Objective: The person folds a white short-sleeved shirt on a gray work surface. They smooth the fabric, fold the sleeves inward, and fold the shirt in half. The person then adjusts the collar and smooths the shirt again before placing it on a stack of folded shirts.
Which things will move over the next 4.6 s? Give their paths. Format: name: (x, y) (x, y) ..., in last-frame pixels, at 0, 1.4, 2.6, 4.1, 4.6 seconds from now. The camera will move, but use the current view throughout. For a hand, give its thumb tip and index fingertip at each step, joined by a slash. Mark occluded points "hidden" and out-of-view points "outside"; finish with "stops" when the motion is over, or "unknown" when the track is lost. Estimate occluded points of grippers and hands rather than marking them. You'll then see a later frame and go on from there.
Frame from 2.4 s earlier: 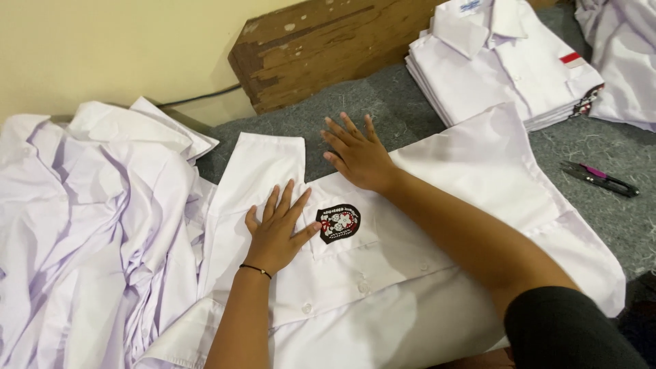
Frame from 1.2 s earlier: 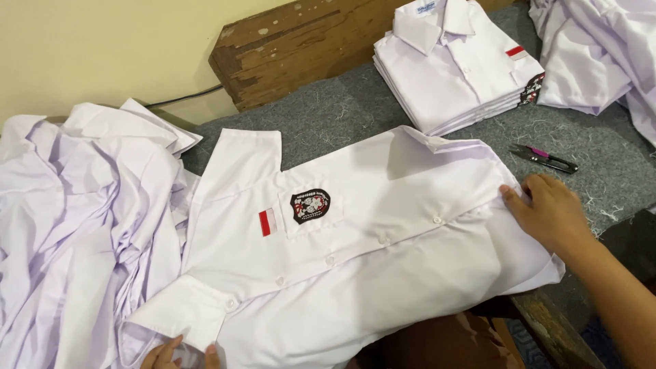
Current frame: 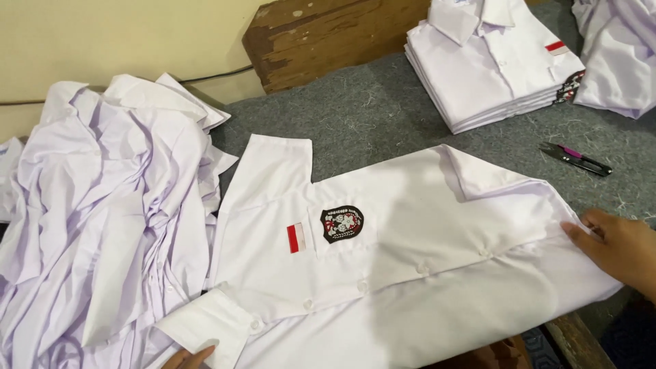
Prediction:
right hand: (568, 226)/(591, 239) (386, 197)/(377, 189) (321, 128)/(321, 130) (254, 137)/(263, 135) (253, 132)/(260, 131)

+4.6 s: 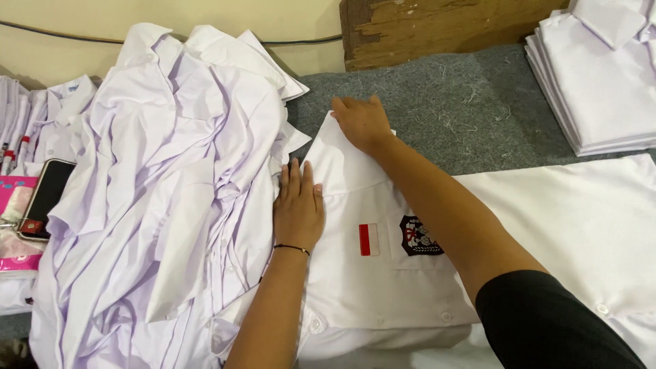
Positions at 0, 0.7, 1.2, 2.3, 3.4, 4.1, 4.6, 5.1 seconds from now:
left hand: (317, 187)/(307, 166) (318, 190)/(299, 169) (318, 190)/(299, 169) (330, 189)/(306, 167) stops
right hand: (336, 113)/(343, 114) (325, 171)/(313, 151) (331, 152)/(319, 124) (442, 214)/(440, 180) (601, 254)/(598, 209) (536, 228)/(534, 192) (637, 197)/(645, 171) (645, 173)/(646, 152)

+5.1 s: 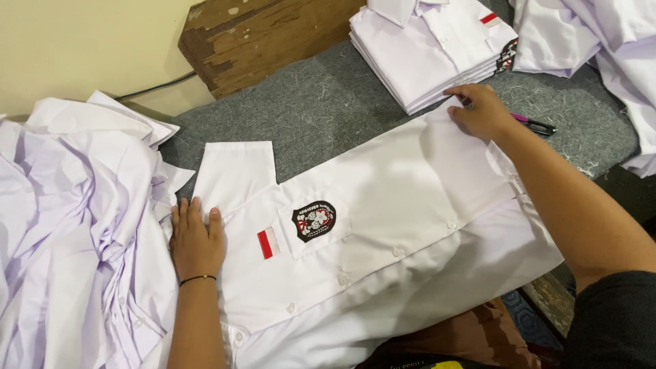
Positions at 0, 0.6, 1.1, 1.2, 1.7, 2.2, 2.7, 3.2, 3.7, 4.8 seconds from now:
white short-sleeved shirt with badge: (355, 260) (355, 258) (360, 240) (357, 230) (362, 216) (348, 222) (322, 227) (302, 239) (306, 236) (320, 228)
left hand: (213, 210)/(196, 201) (210, 212)/(189, 198) (189, 175)/(176, 171) (185, 161)/(173, 157) (211, 190)/(182, 163) (128, 313)/(122, 291) (128, 320)/(121, 307) (154, 323)/(136, 294) (204, 337)/(180, 341) (147, 293)/(140, 265)
right hand: (453, 112)/(449, 96) (456, 95)/(465, 97) (482, 71)/(492, 76) (486, 62)/(498, 70) (476, 78)/(485, 68) (269, 230)/(262, 226) (221, 325)/(213, 302) (200, 325)/(196, 300) (199, 308)/(210, 297) (228, 254)/(207, 245)

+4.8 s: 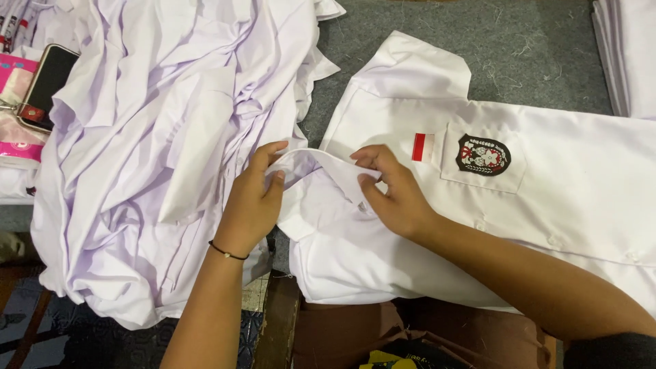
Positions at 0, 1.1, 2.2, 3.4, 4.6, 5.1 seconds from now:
left hand: (282, 172)/(285, 141) (318, 166)/(325, 160) (297, 174)/(300, 162) (288, 162)/(295, 176) (292, 189)/(299, 178) (296, 197)/(303, 184)
right hand: (368, 178)/(354, 157) (386, 172)/(369, 180) (351, 218)/(353, 207) (358, 216)/(358, 210) (365, 208)/(367, 199) (367, 210)/(371, 203)

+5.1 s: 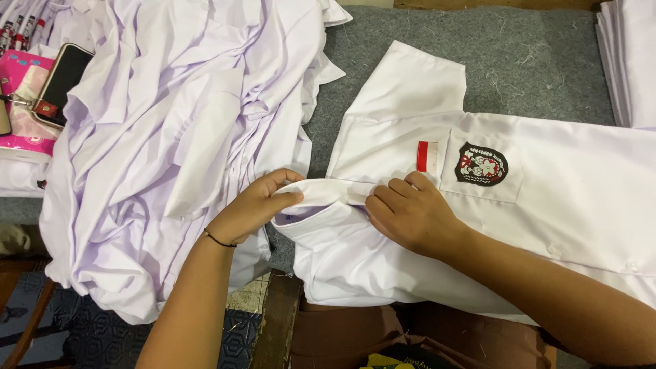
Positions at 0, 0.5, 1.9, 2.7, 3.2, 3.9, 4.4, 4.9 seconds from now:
left hand: (298, 196)/(306, 184) (312, 206)/(330, 186) (328, 191)/(328, 193) (329, 184)/(321, 191) (304, 179)/(309, 179) (300, 181)/(308, 178) (295, 215)/(298, 190) (265, 229)/(278, 225)
right hand: (367, 210)/(372, 203) (358, 215)/(364, 204) (347, 204)/(354, 203) (355, 203)/(364, 210) (356, 213)/(367, 216) (356, 210)/(359, 213) (354, 216)/(348, 202) (348, 236)/(347, 240)

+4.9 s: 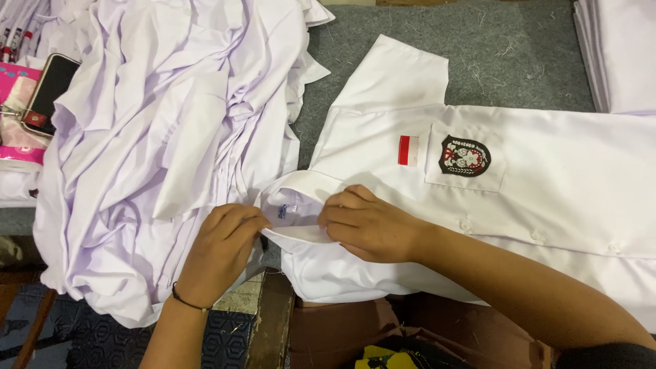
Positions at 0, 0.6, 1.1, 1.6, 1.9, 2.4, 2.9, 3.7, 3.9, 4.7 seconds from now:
white short-sleeved shirt with badge: (486, 212) (481, 213) (477, 218) (479, 216) (478, 216) (477, 216) (479, 216) (479, 212) (481, 213) (473, 216)
left hand: (255, 228)/(267, 222) (269, 240)/(275, 241) (281, 233)/(263, 250) (277, 221)/(293, 227) (283, 234)/(291, 244) (279, 220)/(285, 236) (280, 224)/(292, 236) (275, 237)/(274, 242) (270, 238)/(271, 249) (251, 228)/(259, 255)
right hand: (335, 230)/(334, 234) (327, 231)/(330, 221) (303, 203)/(312, 212) (328, 202)/(331, 208) (332, 204)/(334, 209) (328, 208)/(328, 208) (333, 202)/(335, 202) (341, 239)/(347, 225) (343, 236)/(344, 237) (354, 245)/(352, 258)

